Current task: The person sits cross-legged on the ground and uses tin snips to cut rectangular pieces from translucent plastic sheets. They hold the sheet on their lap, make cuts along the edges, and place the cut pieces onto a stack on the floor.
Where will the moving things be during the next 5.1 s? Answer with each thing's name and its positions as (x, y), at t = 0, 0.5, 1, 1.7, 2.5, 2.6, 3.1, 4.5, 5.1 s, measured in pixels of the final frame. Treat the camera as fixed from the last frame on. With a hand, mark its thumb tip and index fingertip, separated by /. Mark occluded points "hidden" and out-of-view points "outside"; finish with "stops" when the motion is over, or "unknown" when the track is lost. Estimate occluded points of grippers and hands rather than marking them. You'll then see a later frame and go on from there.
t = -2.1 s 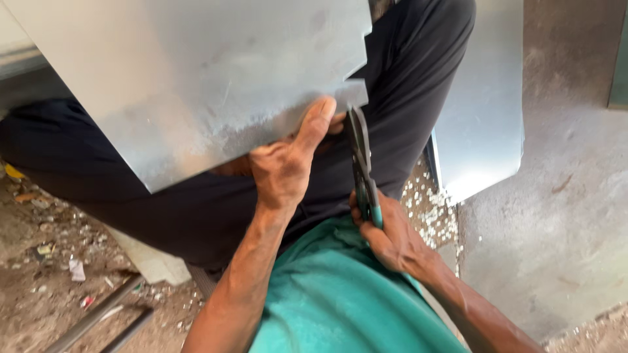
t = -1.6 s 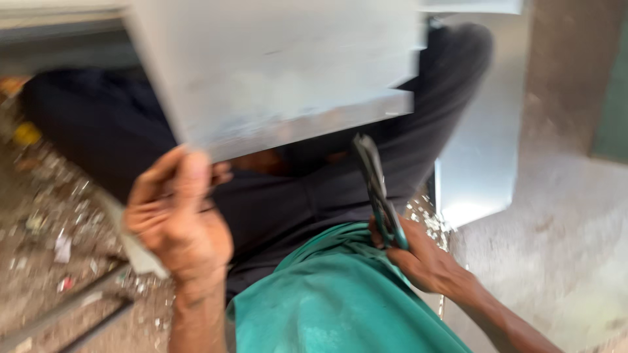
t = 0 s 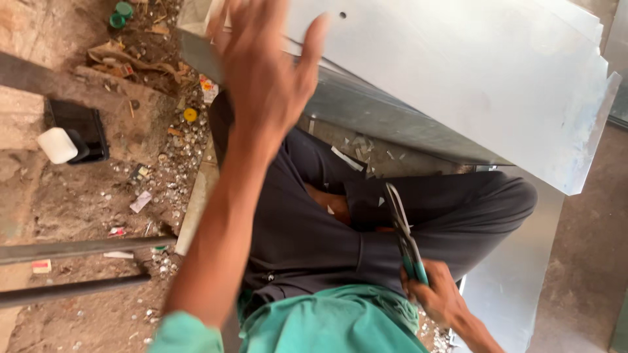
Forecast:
tin snips with green handles: (405, 237) (398, 225) (383, 200) (451, 266) (412, 228) (413, 227) (447, 247) (412, 224) (415, 222)
grey sheet with hole and dark stain: (461, 69) (428, 82) (408, 99) (399, 127) (450, 146) (448, 147) (389, 98) (410, 134) (410, 142)
left hand: (311, 23)/(287, 3) (304, 128)/(304, 116) (311, 161)/(293, 158) (385, 148)/(379, 158) (382, 162)/(385, 162) (379, 152)/(380, 157) (426, 143)/(426, 158) (388, 179)/(380, 144) (386, 182)/(383, 150)
right hand: (411, 283)/(408, 283) (421, 274)/(403, 256) (423, 247)/(399, 220) (453, 299)/(448, 304) (429, 276)/(418, 265) (434, 277)/(424, 271) (428, 303)/(417, 270) (433, 290)/(397, 237) (437, 273)/(426, 264)

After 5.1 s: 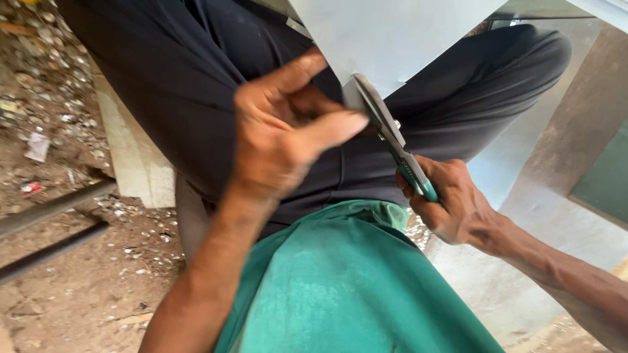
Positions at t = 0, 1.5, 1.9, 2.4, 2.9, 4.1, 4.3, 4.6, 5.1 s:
tin snips with green handles: (394, 139) (404, 143) (371, 163) (362, 153) (350, 142) (377, 147) (372, 150) (373, 148) (383, 146)
grey sheet with hole and dark stain: (388, 34) outside outside outside (494, 136) stops
left hand: (352, 117)/(342, 57) (454, 66)/(440, 65) (460, 28)/(457, 38) (603, 242)/(587, 220) (535, 171)/(529, 137) (255, 98)/(262, 85) (260, 106)/(274, 87) (265, 114)/(274, 97) (307, 109)/(306, 75)
right hand: (423, 200)/(409, 189) (412, 193)/(410, 186) (384, 213)/(384, 208) (366, 213)/(369, 197) (360, 208)/(370, 188) (384, 202)/(380, 195) (382, 203)/(377, 194) (384, 202)/(379, 192) (387, 200)/(383, 189)

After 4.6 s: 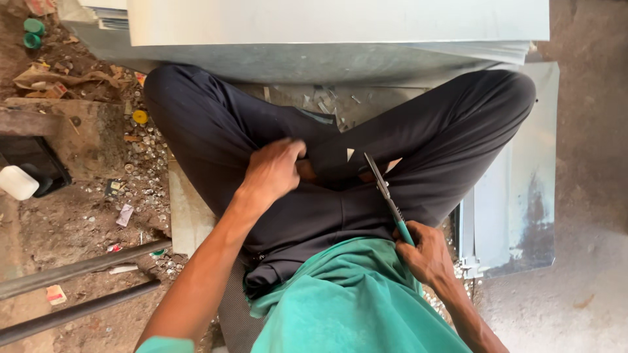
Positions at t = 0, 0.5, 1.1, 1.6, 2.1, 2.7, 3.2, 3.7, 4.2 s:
tin snips with green handles: (387, 194) (396, 192) (410, 195) (405, 193) (330, 163) (358, 162) (438, 216) (398, 190) (389, 185)
grey sheet with bluish edge: (339, 20) (339, 20) (339, 20) outside (326, 8) (325, 19) (316, 60) (419, 66) (415, 67)
left hand: (291, 167)/(298, 154) (322, 161)/(319, 135) (366, 147)/(369, 135) (158, 86)/(174, 90) (215, 139)/(213, 126) (201, 133)/(196, 140) (312, 96)/(330, 93) (351, 122)/(356, 115) (351, 84)/(351, 98)
right hand: (402, 243)/(398, 235) (405, 242)/(402, 234) (407, 242)/(403, 237) (401, 235)/(391, 229) (371, 206)/(346, 187) (405, 181)/(407, 184) (441, 249)/(434, 251) (410, 248)/(391, 225) (402, 229)/(388, 220)

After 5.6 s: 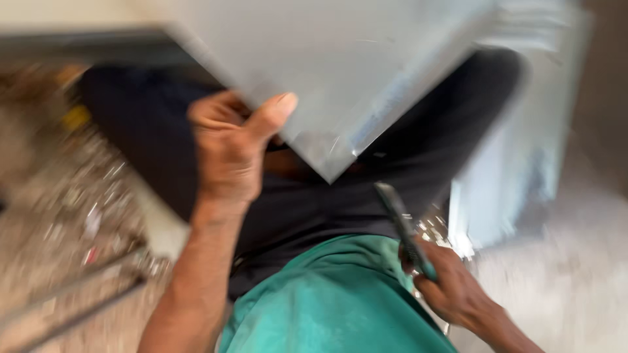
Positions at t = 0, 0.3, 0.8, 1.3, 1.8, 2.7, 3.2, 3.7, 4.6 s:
tin snips with green handles: (405, 230) (377, 195) (386, 188) (375, 182) (417, 189) (405, 150) (389, 173) (385, 169) (415, 189)
grey sheet with bluish edge: (334, 64) (350, 69) (354, 68) (349, 65) (317, 37) (282, 29) (270, 27) (264, 33) (281, 68)
left hand: (304, 109)/(298, 107) (316, 161)/(293, 141) (322, 167)/(287, 150) (310, 170)/(281, 147) (320, 99)/(312, 94) (420, 103)/(418, 97) (396, 110)/(382, 102) (408, 116)/(394, 103) (327, 154)/(324, 149)
right hand: (418, 278)/(399, 255) (408, 263)/(368, 211) (416, 246)/(402, 229) (410, 236)/(407, 231) (416, 244)/(404, 234) (380, 215)/(370, 200) (383, 240)/(369, 193) (382, 237)/(370, 212) (453, 247)/(415, 204)

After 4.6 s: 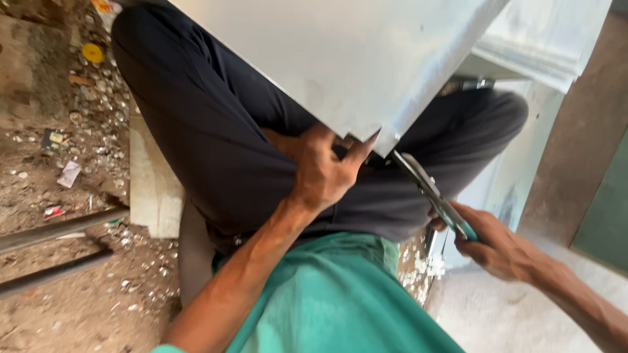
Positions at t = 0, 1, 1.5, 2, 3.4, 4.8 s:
tin snips with green handles: (432, 194) (428, 202) (400, 192) (402, 173) (430, 181) (436, 175)
grey sheet with bluish edge: (348, 54) outside outside (457, 22) (354, 48) (395, 32)
left hand: (373, 142)/(368, 138) (364, 104)/(351, 81) outside (358, 113)/(358, 102) (423, 124)/(421, 118) (444, 113)/(446, 108)
right hand: (463, 251)/(428, 209) (439, 240)/(435, 234) (413, 230)/(405, 231) (401, 247)/(380, 220) (387, 254)/(381, 196) (385, 234)/(374, 200)

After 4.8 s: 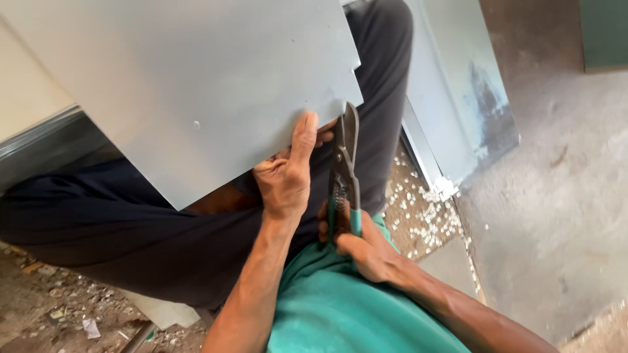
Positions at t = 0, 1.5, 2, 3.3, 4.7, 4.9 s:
tin snips with green handles: (346, 172) (178, 264) (321, 215) (347, 280) (329, 214) (320, 218)
grey sheet with bluish edge: (206, 83) (223, 73) (218, 77) (291, 7) (463, 97) (463, 97)
grey sheet with dark smudges: (25, 83) (25, 83) (25, 83) (25, 83) outside outside
left hand: (311, 117)/(313, 107) (175, 225)/(132, 196) (204, 197)/(200, 195) (326, 192)/(307, 119) outside (63, 239)/(94, 220)
right hand: (346, 238)/(325, 208) (333, 235)/(311, 208) (408, 231)/(381, 197) (399, 213)/(449, 156) (387, 228)/(390, 197) (385, 225)/(381, 195)

